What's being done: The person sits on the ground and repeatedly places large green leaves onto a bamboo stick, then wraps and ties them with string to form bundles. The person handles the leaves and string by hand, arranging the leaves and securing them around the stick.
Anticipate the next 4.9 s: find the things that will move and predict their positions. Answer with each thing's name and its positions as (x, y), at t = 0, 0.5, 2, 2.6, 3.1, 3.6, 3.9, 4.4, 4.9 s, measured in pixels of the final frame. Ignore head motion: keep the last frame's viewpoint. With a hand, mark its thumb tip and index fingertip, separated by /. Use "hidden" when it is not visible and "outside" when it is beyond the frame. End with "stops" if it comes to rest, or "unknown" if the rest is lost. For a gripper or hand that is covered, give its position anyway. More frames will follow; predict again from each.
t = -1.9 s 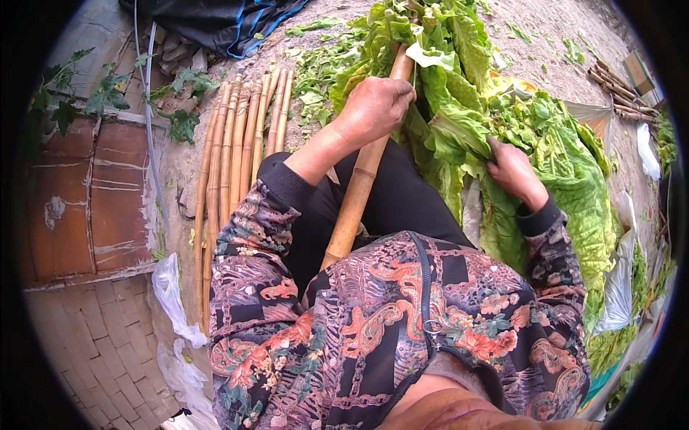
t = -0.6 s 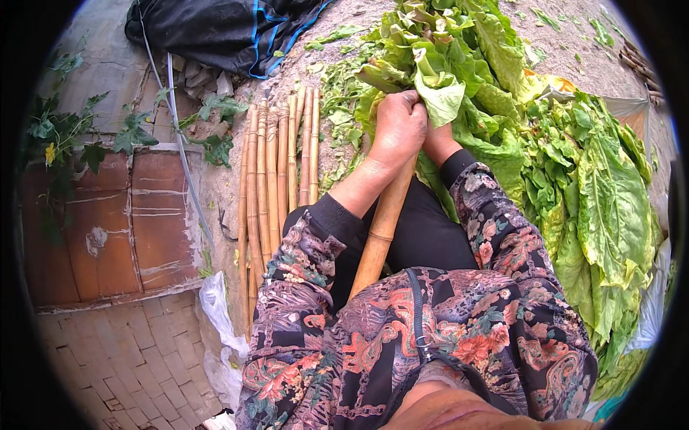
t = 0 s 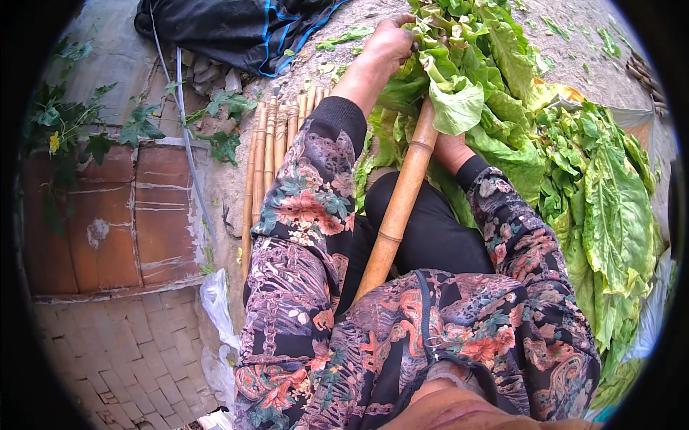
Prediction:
thin tying string: hidden hidden (455, 98) (457, 93) (452, 97) (446, 101) (442, 104) (458, 106) hidden
bunch of green leaves: (452, 113) (452, 111) (476, 168) stops
bunch of green leaves: (614, 210) (614, 210) (634, 210) (631, 198) (562, 108) (508, 100) (486, 121) (502, 100) (502, 100)
bunch of green leaves: hidden hidden hidden hidden hidden (601, 210) (601, 210) (609, 171) (507, 171)
left hand: (407, 34)/(413, 25) (407, 42)/(402, 16) (462, 126)/(468, 124) (470, 126)/(470, 124) (503, 90)/(516, 90) (387, 97)/(387, 98) (440, 121)/(444, 118) (457, 129)/(461, 123) (480, 123)/(478, 115)
right hand: (425, 118)/(426, 95) (425, 109)/(429, 93) (598, 189)/(600, 187) (598, 170)/(604, 164) (502, 99)/(489, 75) (452, 104)/(473, 81) (489, 126)/(485, 122) (613, 145)/(620, 142) (520, 162)/(519, 140)

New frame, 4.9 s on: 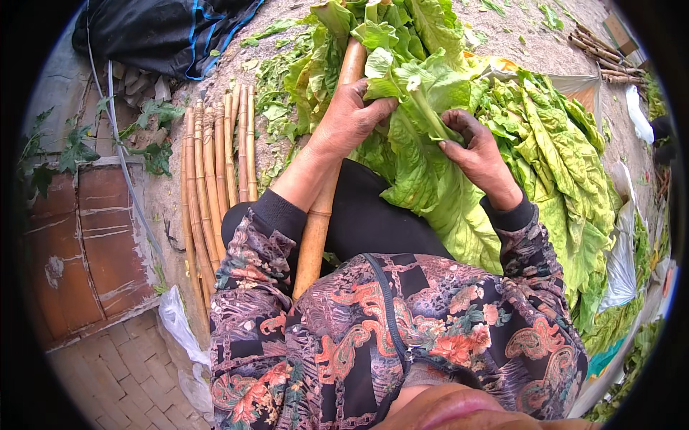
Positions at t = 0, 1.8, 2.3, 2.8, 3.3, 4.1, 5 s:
thin tying string: hidden (370, 76) (373, 73) (367, 70) (387, 72) (372, 62) (339, 73)
bunch of green leaves: (431, 150) (445, 121) (438, 136) (438, 136) (438, 136) hidden hidden
bunch of yellow-green leaves: (549, 145) (549, 145) (577, 162) (576, 171) (521, 155) (440, 165) (435, 82)
left hand: (398, 102)/(397, 94) (384, 104)/(385, 103) (385, 93)/(387, 91) (381, 90)/(384, 87) (444, 133)/(422, 96) (412, 113)/(403, 83) (312, 89)/(317, 84)
right hand: (450, 138)/(447, 115) (391, 101)/(390, 91) (542, 121)/(545, 119) (543, 138)/(550, 133) (514, 148)/(519, 136) (429, 155)/(419, 132) (389, 98)/(410, 72)

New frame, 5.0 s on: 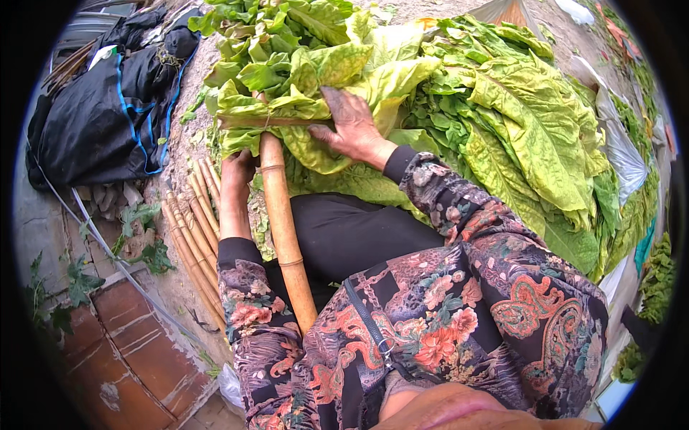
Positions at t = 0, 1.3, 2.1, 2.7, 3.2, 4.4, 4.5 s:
thick bamboo pole: (274, 183) (274, 183) (274, 183) (274, 183) (274, 183) (272, 170) (272, 167)
thin tying string: (266, 120) (254, 155) (249, 146) (245, 139) hidden (265, 156) (265, 156)
bunch of yellow-green leaves: (527, 118) (537, 105) (440, 128) (380, 182) (307, 183) (314, 173) (314, 173)
left hand: (249, 147)/(252, 140) (265, 161)/(274, 164) (333, 175)/(289, 129) (245, 159)/(252, 155) (248, 155)/(247, 146) (303, 249)/(268, 207) (302, 248)/(266, 205)
right hand: (315, 126)/(324, 91) (519, 67)/(517, 63) (426, 106)/(423, 79) (368, 158)/(353, 138) (294, 157)/(290, 148) (316, 149)/(313, 108) (313, 147)/(312, 103)

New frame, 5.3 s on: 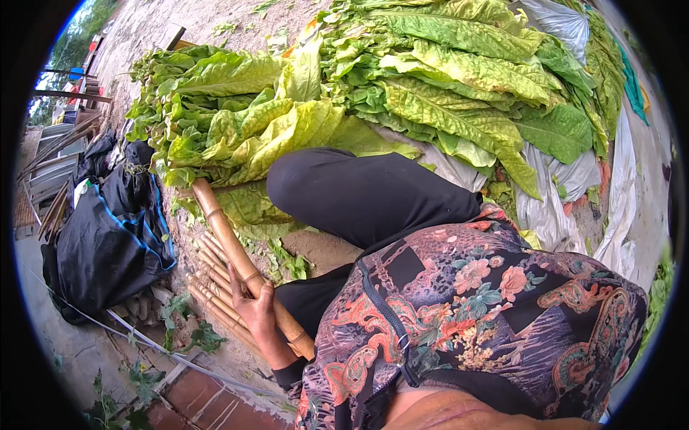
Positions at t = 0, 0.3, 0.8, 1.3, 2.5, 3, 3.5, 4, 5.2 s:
thick bamboo pole: (213, 213) (222, 235) (206, 249) (227, 234) (319, 271) (324, 263) (310, 249) (292, 271) (293, 301)
thin tying string: (229, 210) (229, 210) (229, 210) (229, 210) (368, 301) (359, 311) (378, 239) (352, 308) (220, 254)
bunch of green leaves: hidden hidden hidden (450, 61) (450, 61) (450, 61) (450, 61) (450, 61) (437, 78)
left hand: (270, 285)/(233, 266) (281, 308)/(244, 296) (267, 315)/(230, 306) (254, 259)/(222, 243) (359, 386)/(359, 384) (335, 332)/(334, 325) (421, 317)/(425, 315) (278, 321)/(271, 311) (262, 274)/(254, 260)
right hand: (490, 197)/(495, 174) (497, 238)/(507, 227) (508, 281)/(518, 282) (546, 245)/(548, 260) (286, 262)/(276, 249) (304, 248)/(291, 241) (300, 228)/(304, 228) (317, 258)/(317, 244) (487, 94)/(487, 82)

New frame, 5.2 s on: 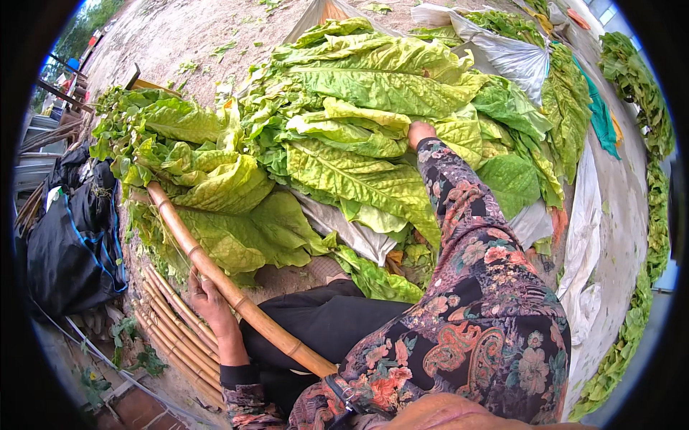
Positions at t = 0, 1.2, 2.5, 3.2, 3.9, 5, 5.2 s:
thin tying string: (172, 242) (185, 231) (183, 204) (175, 194) (185, 174) (209, 205) (212, 204)
bunch of green leaves: (371, 127) (382, 153) (282, 217) (184, 162) (187, 158) (207, 193) (207, 193)
bunch of green leaves: hidden hidden hidden hidden (354, 111) (354, 111) (369, 127)
left hand: (206, 274)/(202, 263) (208, 263)/(202, 254) (201, 247)/(206, 233) (201, 212)/(201, 215) (195, 224)/(197, 223) (227, 240)/(226, 234) (227, 235)/(226, 232)
right hand: (416, 133)/(415, 124) (393, 236)/(398, 216) (278, 181)/(267, 170) (198, 135)/(182, 131) (196, 160)/(195, 151) (321, 132)/(321, 113) (346, 104)/(346, 90)

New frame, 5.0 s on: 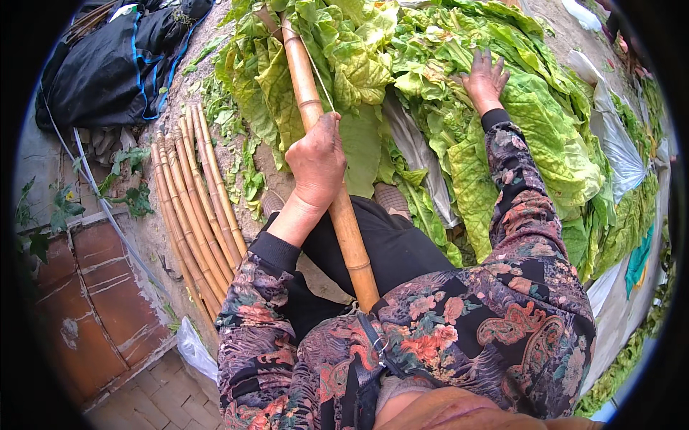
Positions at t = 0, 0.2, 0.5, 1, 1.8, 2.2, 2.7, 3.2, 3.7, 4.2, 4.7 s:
bunch of green leaves: (527, 118) (520, 107) (526, 107) (476, 85) (335, 124) (343, 123) (384, 161) stops
bunch of green leaves: hidden hidden hidden hidden (497, 87) (497, 87) (497, 87) (527, 122) (525, 116) (439, 75) (383, 85)
left hand: (335, 123)/(337, 117) (338, 118)/(338, 114) (338, 115)/(338, 110) (343, 119)/(343, 119) (277, 129)/(279, 134) (284, 1)/outside (330, 107)/(334, 107) (330, 98)/(333, 100) (329, 99)/(331, 100) outside (276, 81)/(281, 86)
right hand: (464, 74)/(473, 57) (507, 70)/(513, 59) (489, 88)/(496, 78) (464, 69)/(462, 42) (315, 95)/(312, 89) (305, 63)/(302, 65) (406, 69)/(413, 52) (475, 87)/(488, 84) (482, 90)/(489, 83) (333, 60)/(325, 43) (333, 83)/(354, 62)

